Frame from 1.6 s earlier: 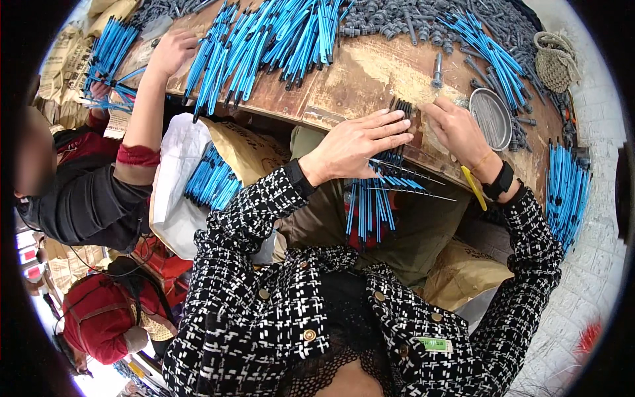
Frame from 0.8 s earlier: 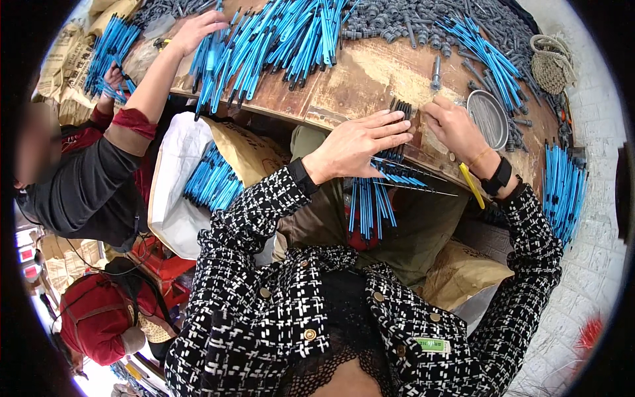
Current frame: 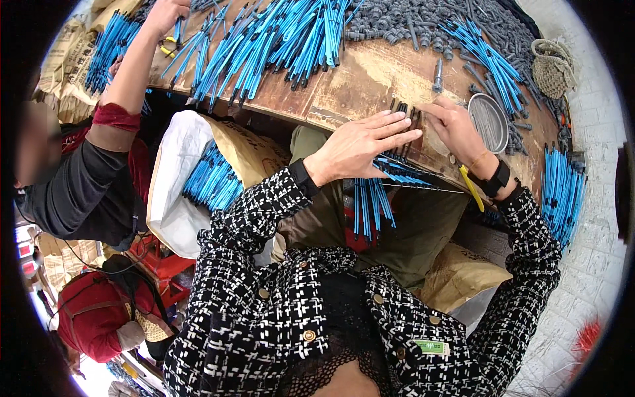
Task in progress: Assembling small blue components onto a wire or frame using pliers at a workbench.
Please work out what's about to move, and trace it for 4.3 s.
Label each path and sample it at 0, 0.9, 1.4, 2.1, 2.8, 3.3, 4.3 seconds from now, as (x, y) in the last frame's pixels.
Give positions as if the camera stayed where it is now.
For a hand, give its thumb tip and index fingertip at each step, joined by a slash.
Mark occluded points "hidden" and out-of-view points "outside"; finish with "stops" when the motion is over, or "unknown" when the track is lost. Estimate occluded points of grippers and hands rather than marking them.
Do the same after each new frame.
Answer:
bundle of blue umbrella ribs on wire: (384, 179) (385, 181) (384, 182) (385, 177) (387, 177) (391, 176) (411, 205)
left hand: (376, 167)/(419, 131) (386, 170)/(420, 121) (387, 175)/(423, 127) (385, 174)/(431, 143) (383, 171)/(425, 144) (389, 170)/(421, 146) (395, 225)/(409, 214)
right hand: (429, 117)/(420, 106) (420, 112)/(411, 101) (417, 111)/(409, 100) (429, 119)/(432, 112) (429, 120)/(429, 108) (383, 179)/(384, 148) (416, 210)/(407, 174)

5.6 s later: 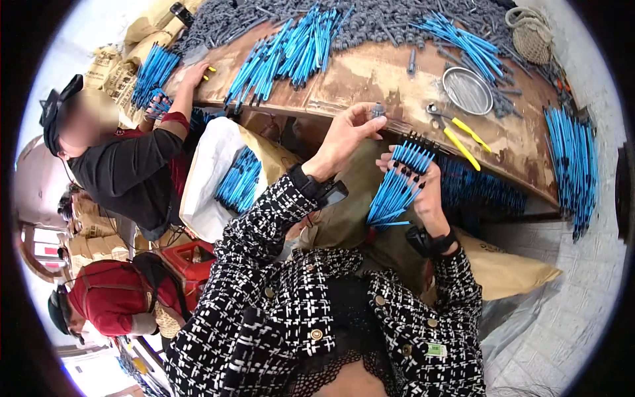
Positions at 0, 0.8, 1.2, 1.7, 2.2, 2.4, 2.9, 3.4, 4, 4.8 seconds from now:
bundle of blue umbrella ribs on wire: (403, 181) (380, 173) (384, 173) (386, 174) (387, 174) (387, 175) (389, 173) (386, 174) (388, 177) (372, 197)
short gray notched plastic hub: (377, 111) (369, 115) (376, 119) (380, 121) (383, 123) (384, 123) (384, 120) (384, 120) (389, 122) (372, 143)
left hand: (382, 116)/(381, 105) (357, 116)/(368, 101) (366, 119)/(375, 104) (371, 121)/(379, 109) (379, 137)/(384, 116) (383, 136)/(384, 111) (383, 128)/(383, 111) (381, 129)/(381, 113) (383, 129)/(387, 117) (361, 146)/(375, 135)
right hand: (400, 164)/(392, 148) (372, 159)/(370, 146) (377, 156)/(374, 147) (381, 157)/(376, 147) (380, 160)/(378, 152) (380, 159)/(378, 151) (397, 161)/(396, 148) (394, 161)/(390, 149) (396, 165)/(389, 155) (380, 183)/(374, 181)

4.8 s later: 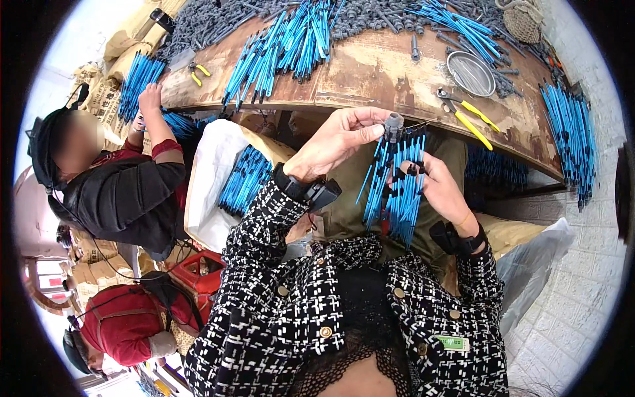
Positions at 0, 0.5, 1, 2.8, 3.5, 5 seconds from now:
bundle of blue umbrella ribs on wire: (399, 181) (395, 189) (394, 192) (366, 197) (346, 212) (388, 200)
short gray notched plastic hub: (394, 126) (390, 142) (387, 140) (355, 155) (318, 181) (384, 178)
yellow-handled pliers: (464, 112) (464, 112) (464, 112) (464, 112) (464, 112) (458, 171)
left hand: (385, 130)/(395, 117) (385, 144)/(400, 130) (391, 156)/(382, 137) (361, 163)/(369, 145) (336, 188)/(327, 172) (402, 190)/(397, 182)
right hand: (405, 165)/(397, 164) (397, 181)/(388, 181) (394, 180)/(388, 174) (370, 192)/(366, 194) (353, 208)/(350, 196) (455, 186)/(440, 185)

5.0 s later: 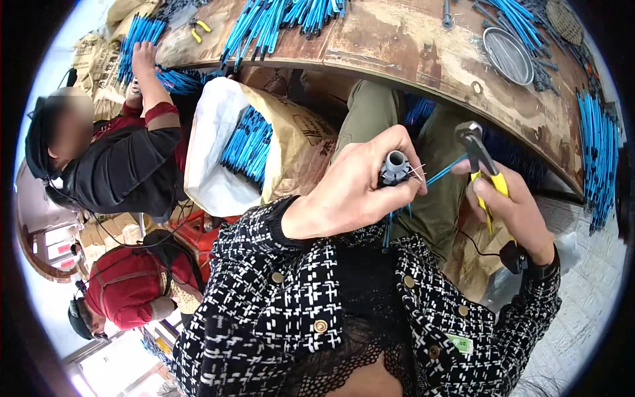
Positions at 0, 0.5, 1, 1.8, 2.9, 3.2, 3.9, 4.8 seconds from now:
bundle of blue umbrella ribs on wire: (397, 194) (404, 207) (413, 212) (427, 182) (414, 187) (420, 194) (404, 187) (407, 193)
short gray notched plastic hub: (396, 166) (408, 184) (417, 202) (436, 165) (421, 165) (431, 171) (410, 156) (414, 174)
yellow-handled pliers: (483, 171) (466, 191) (459, 239) (479, 194) (465, 200) (481, 200) (448, 195) (454, 223)
left hand: (415, 184)/(411, 174) (417, 200)/(412, 181) (427, 221)/(438, 199) (454, 201)/(463, 165) (438, 207)/(442, 171) (450, 202)/(447, 182) (430, 192)/(428, 167) (423, 222)/(442, 189)
right hand: (477, 189)/(459, 181) (482, 190)/(465, 150) (458, 259)/(451, 219) (486, 214)/(483, 179) (473, 206)/(461, 232) (486, 210)/(488, 217) (448, 212)/(444, 186) (453, 260)/(437, 245)

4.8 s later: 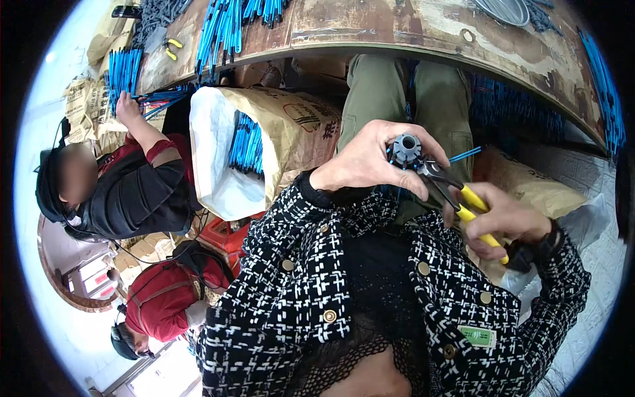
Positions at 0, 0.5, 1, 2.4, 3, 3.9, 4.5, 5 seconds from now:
bundle of blue umbrella ribs on wire: (402, 171) (397, 163) (394, 158) (386, 181) (388, 167) (411, 102) (382, 185) (374, 220)
short gray notched plastic hub: (406, 149) (399, 138) (397, 128) (390, 152) (391, 134) (294, 72) hidden hidden
yellow-handled pliers: (458, 198) (453, 184) (455, 159) (447, 190) (449, 167) (537, 48) stops
left hand: (425, 200)/(441, 160) (427, 192)/(438, 148) (426, 185)/(437, 140) (418, 201)/(414, 166) (425, 175)/(416, 149) (289, 45)/(304, 53) (354, 175)/(375, 158) (360, 223)/(366, 205)
right hand: (464, 239)/(448, 223) (462, 212)/(462, 185) (459, 187)/(463, 162) (444, 209)/(469, 219) (445, 194)/(472, 181) (467, 147)/(465, 69) (375, 208)/(377, 162) (387, 231)/(379, 205)

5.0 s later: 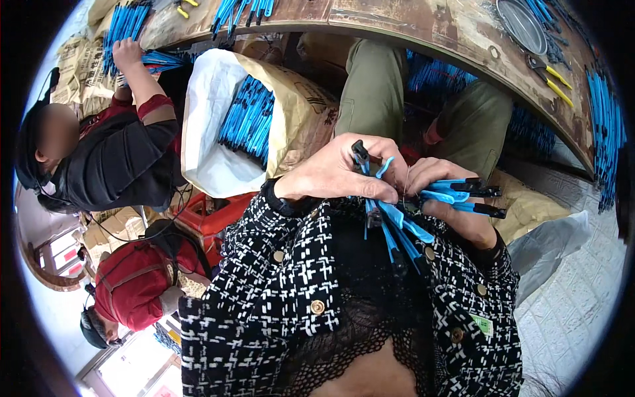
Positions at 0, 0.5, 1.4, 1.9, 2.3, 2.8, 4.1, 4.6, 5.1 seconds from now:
bundle of blue umbrella ribs on wire: (407, 200) (405, 197) (422, 171) (428, 162) (403, 136) (413, 151) (427, 182) (409, 163) (418, 168)
long gray plastic runner tube: outside outside outside outside outside (449, 67) (437, 169) (410, 150) (421, 158)
left hand: (392, 202)/(397, 185) (406, 185)/(408, 188) (400, 183)/(416, 163) (421, 171)/(420, 164) (402, 133)/(414, 122) (405, 164)/(416, 144) (416, 188)/(423, 164) (403, 173)/(406, 155) (408, 177)/(410, 159)
right hand: (423, 211)/(411, 187) (416, 212)/(413, 194) (436, 170)/(430, 159) (437, 162)/(431, 152) (493, 75)/(487, 49) (471, 72)/(467, 65) (443, 168)/(438, 159) (468, 175)/(433, 120) (418, 182)/(425, 146)

